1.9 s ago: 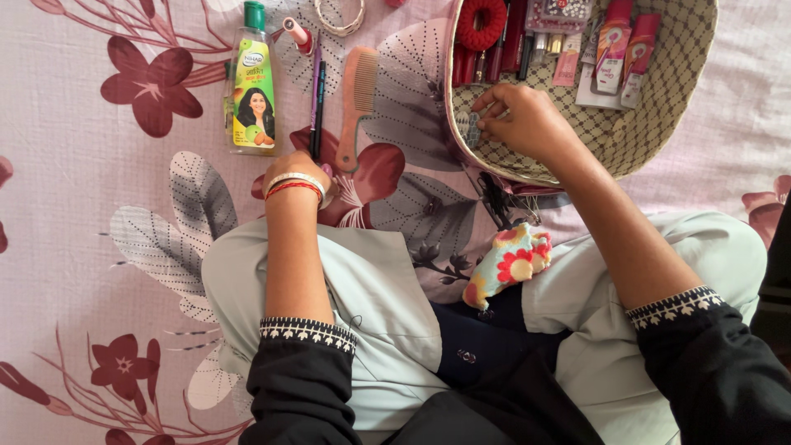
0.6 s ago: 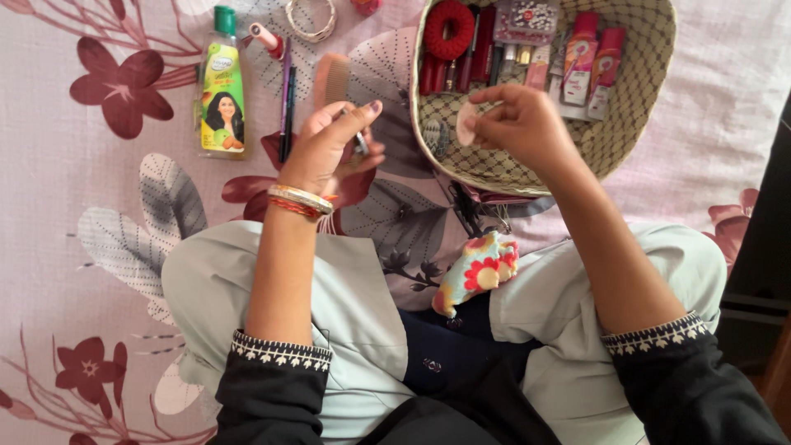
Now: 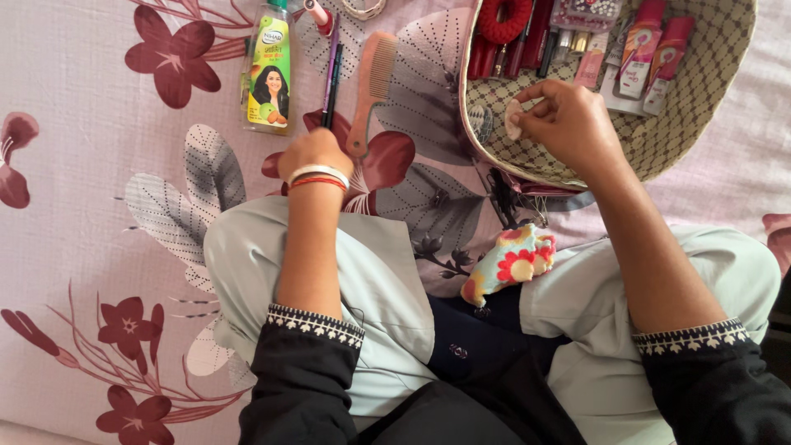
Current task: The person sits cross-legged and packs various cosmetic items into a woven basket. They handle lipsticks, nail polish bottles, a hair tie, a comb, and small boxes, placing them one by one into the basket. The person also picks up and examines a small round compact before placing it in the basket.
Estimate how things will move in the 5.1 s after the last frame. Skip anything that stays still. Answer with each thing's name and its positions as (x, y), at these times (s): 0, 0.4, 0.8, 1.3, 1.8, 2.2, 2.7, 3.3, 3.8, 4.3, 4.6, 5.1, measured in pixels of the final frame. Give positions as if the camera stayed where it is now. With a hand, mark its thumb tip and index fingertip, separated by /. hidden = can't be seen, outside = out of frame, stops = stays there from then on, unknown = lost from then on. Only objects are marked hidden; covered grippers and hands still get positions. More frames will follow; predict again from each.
peach oval hair clip: (513, 119) (512, 131) (502, 140) (496, 138) (496, 138) (499, 138) (502, 137) stops
grey oval hair clip: (421, 117) (438, 109) (428, 97) (433, 82) (441, 91) (487, 110) (500, 124) (514, 141) (513, 141) hidden hidden hidden
pink oval hair clip: hidden (417, 127) (415, 118) (408, 98) (415, 105) (452, 120) (457, 125) (443, 141) (440, 138) (478, 144) (483, 144) (474, 147)
gold and black patterned hair clip: hidden hidden hidden hidden hidden hidden hidden (462, 143) (458, 138) (498, 148) (505, 168) (531, 137)
left hand: (359, 148)/(330, 147) (420, 95)/(431, 82) (445, 97)/(432, 75) (443, 82)/(425, 64) (453, 92)/(435, 73) (493, 111)/(491, 83) (497, 116)/(494, 108) (461, 103)/(477, 94) (456, 99)/(471, 88) (450, 87)/(500, 80) (454, 88)/(499, 82) (508, 140)/(511, 130)
right hand: (515, 119)/(523, 101) (520, 129)/(521, 112) (512, 137)/(514, 122) (506, 134)/(505, 119) (505, 133)/(503, 118) (522, 95)/(503, 94) (518, 120)/(505, 105) (519, 146)/(523, 139) (524, 142)/(524, 114) (521, 120)/(518, 107) (509, 157)/(512, 143) (533, 114)/(528, 107)

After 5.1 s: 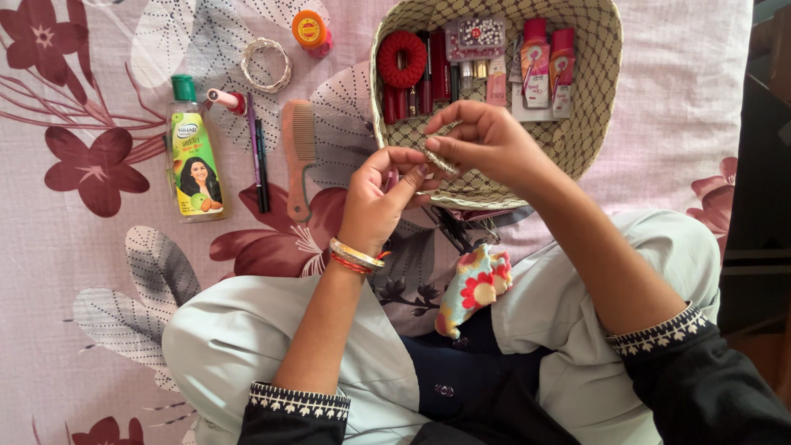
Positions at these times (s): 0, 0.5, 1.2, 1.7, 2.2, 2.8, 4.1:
pink oval hair clip: (392, 180) (386, 174) (385, 168) (393, 152) (381, 138) (366, 151) (385, 146)
gold and black patterned hair clip: (441, 161) (420, 138) (429, 143) (456, 131) (445, 141) (439, 144) (447, 162)
left hand: (422, 168)/(423, 156) (412, 160)/(409, 142) (401, 159)/(393, 123) (405, 157)/(385, 105) (373, 144)/(385, 126) (353, 143)/(388, 146) (390, 152)/(382, 120)
right hand: (436, 140)/(432, 132) (432, 153)/(426, 131) (437, 153)/(439, 135) (446, 142)/(450, 114) (440, 150)/(442, 122) (439, 148)/(445, 118) (452, 163)/(449, 142)

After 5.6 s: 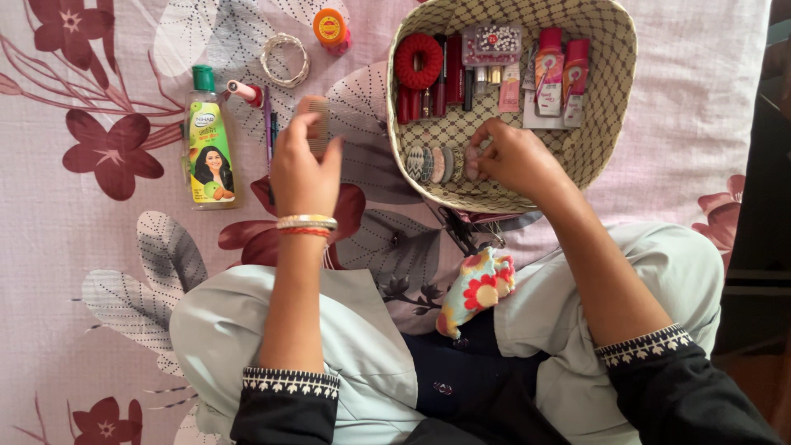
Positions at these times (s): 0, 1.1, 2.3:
peach comb: (315, 142) (340, 118) (500, 122)
left hand: (338, 139)/(312, 117) (352, 153)/(335, 149) (424, 158)/(408, 118)
right hand: (476, 162)/(477, 149) (470, 135)/(465, 120) (500, 131)/(507, 118)

